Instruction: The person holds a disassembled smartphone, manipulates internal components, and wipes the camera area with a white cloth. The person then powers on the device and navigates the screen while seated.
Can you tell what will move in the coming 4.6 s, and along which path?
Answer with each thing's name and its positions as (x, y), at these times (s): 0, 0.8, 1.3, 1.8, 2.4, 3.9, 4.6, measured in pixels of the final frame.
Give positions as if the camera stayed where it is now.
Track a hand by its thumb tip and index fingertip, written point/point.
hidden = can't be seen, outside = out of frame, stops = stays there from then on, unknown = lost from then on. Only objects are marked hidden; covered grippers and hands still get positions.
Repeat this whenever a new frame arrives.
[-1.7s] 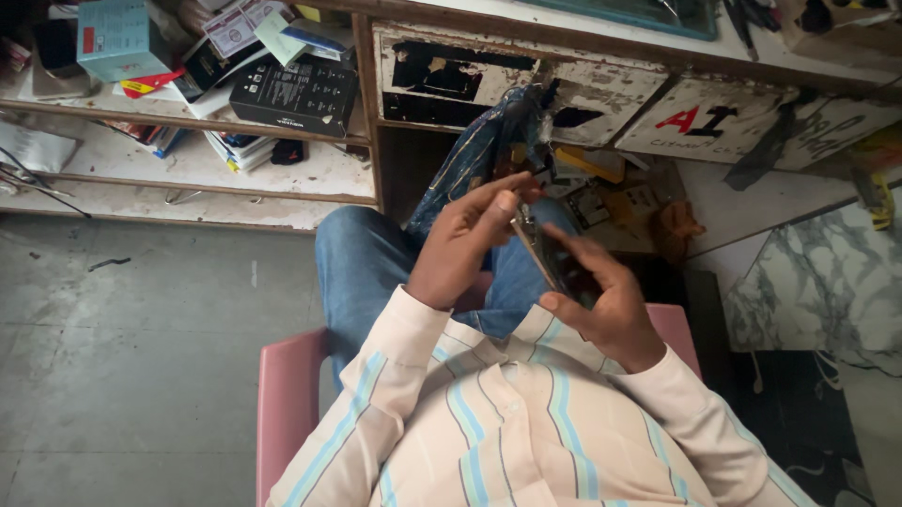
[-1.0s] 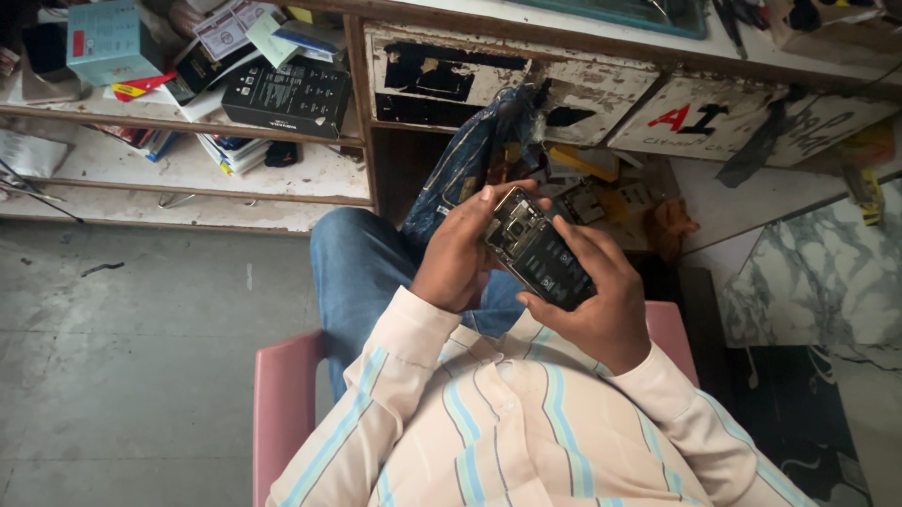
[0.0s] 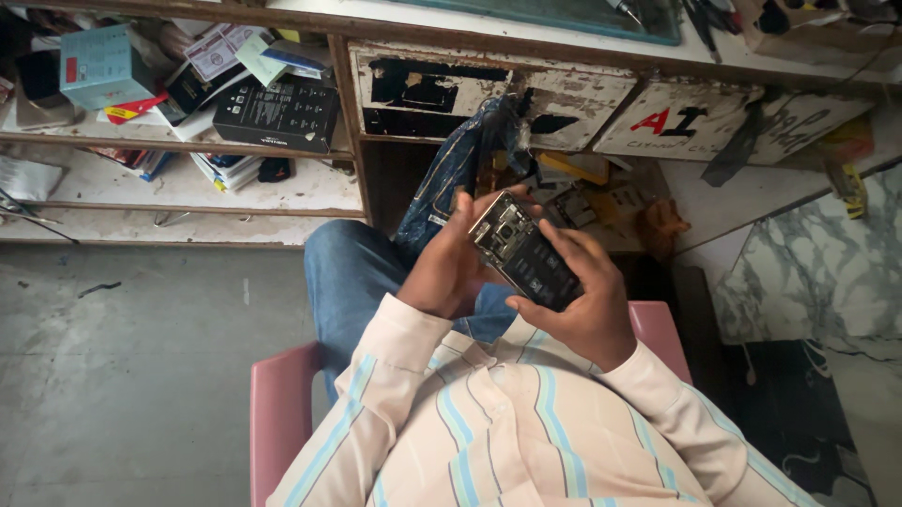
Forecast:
left hand: (464, 197)/(523, 192) (467, 195)/(527, 202) (468, 198)/(530, 206) (475, 202)/(519, 208) (504, 224)/(516, 212) (471, 206)/(510, 206) (473, 202)/(515, 202)
right hand: (513, 305)/(543, 222) (510, 306)/(529, 237) (515, 306)/(534, 236) (516, 304)/(533, 238) (514, 306)/(528, 241) (508, 304)/(525, 235) (507, 305)/(516, 243)

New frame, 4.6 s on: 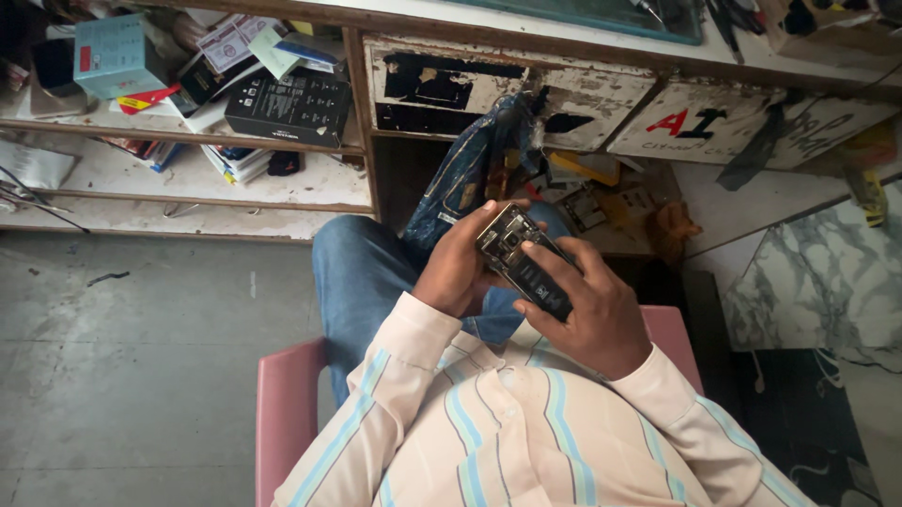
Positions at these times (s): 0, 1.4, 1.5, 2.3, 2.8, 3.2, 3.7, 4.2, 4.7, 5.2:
right hand: (518, 307)/(528, 244) (518, 316)/(538, 235) (519, 317)/(539, 236) (518, 318)/(540, 236) stops

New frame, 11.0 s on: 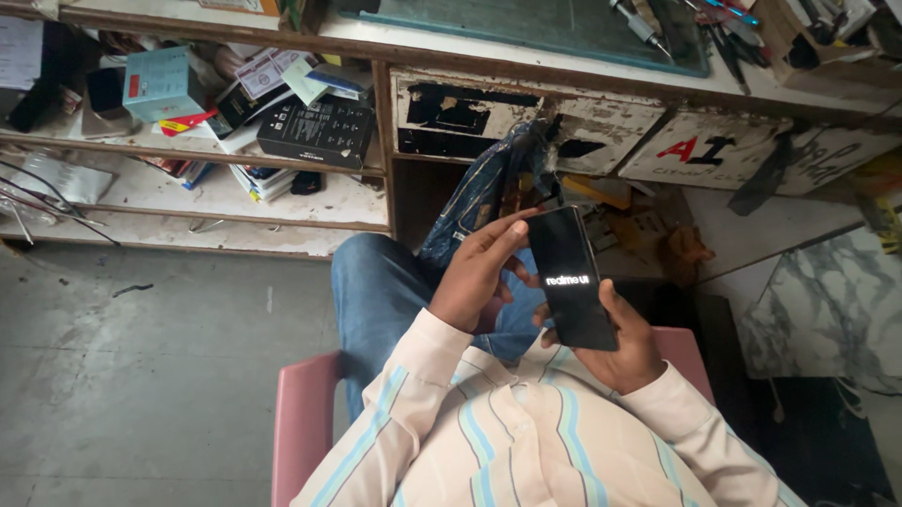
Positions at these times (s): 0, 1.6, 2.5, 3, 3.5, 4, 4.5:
black smartphone with open back: (571, 279) (482, 248) (501, 257) (576, 292) (581, 296) (575, 301) (569, 309)
left hand: (520, 228)/(535, 215) (427, 275)/(389, 216) (459, 280)/(404, 190) (515, 250)/(528, 206) (531, 265)/(529, 210) (522, 260)/(521, 222) (512, 256)/(513, 233)
right hand: (612, 281)/(551, 264) (564, 236)/(529, 253) (507, 236)/(446, 248) (639, 272)/(542, 268) (643, 279)/(548, 271) (636, 288)/(539, 281) (625, 296)/(531, 290)

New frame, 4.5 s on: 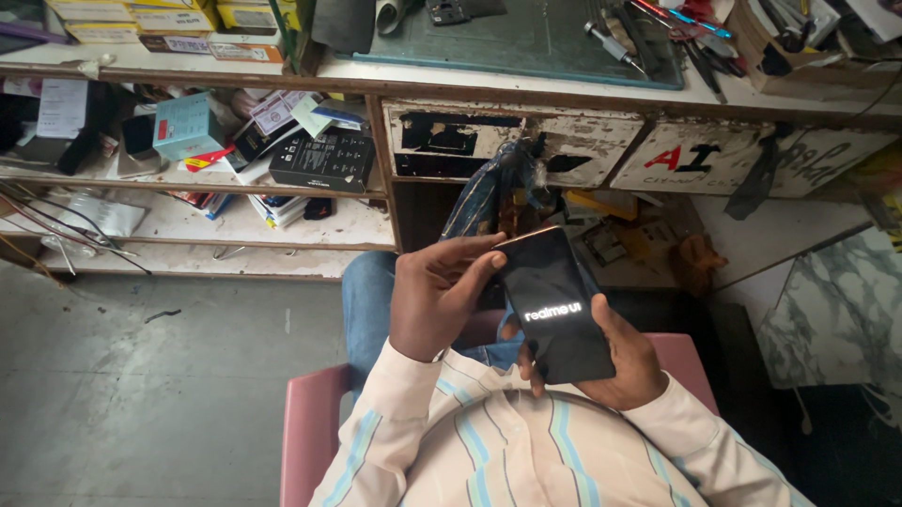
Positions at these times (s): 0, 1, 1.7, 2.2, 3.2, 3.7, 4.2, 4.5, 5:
black smartphone with open back: (554, 307) (549, 317) (542, 324) (544, 316) (556, 307) stops
left hand: (499, 257)/(500, 236) (496, 252)/(492, 260) (516, 259)/(483, 279) (499, 254)/(491, 260) (502, 272)/(510, 235) (518, 304)/(515, 227) (496, 269)/(504, 238) (494, 267)/(504, 241) (510, 294)/(512, 238)
right hand: (605, 293)/(520, 291) (594, 303)/(513, 304) (581, 317)/(511, 329) (589, 308)/(519, 304) (605, 294)/(530, 295) (618, 290)/(534, 297) (612, 294)/(527, 303) (610, 294)/(525, 303) (612, 294)/(530, 297)

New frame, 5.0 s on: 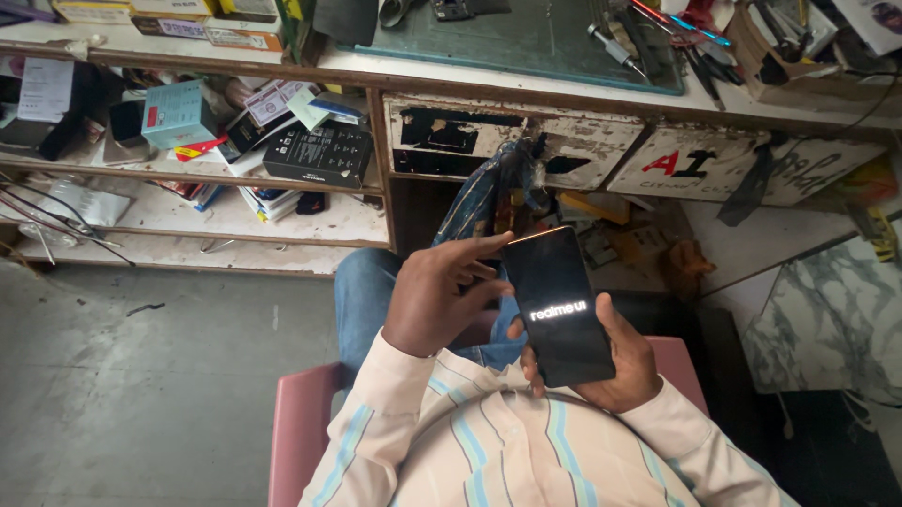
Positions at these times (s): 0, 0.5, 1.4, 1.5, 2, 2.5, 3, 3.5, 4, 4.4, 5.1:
black smartphone with open back: (558, 307) (556, 306) (567, 299) (569, 299) (567, 300) (565, 303) (560, 303) (543, 314) stops
left hand: (507, 291)/(510, 234) (512, 289)/(508, 236) (542, 305)/(521, 222) (538, 303)/(522, 222) (522, 284)/(521, 225) (529, 296)/(520, 231) (540, 286)/(523, 228) (502, 262)/(513, 236) (522, 294)/(516, 235) stops
right hand: (609, 292)/(527, 294) (606, 292)/(523, 297) (617, 285)/(537, 296) (618, 287)/(538, 295) (617, 286)/(537, 282) (614, 291)/(535, 287) (604, 297)/(534, 294) (555, 338)/(523, 297) (537, 357)/(529, 281) stops

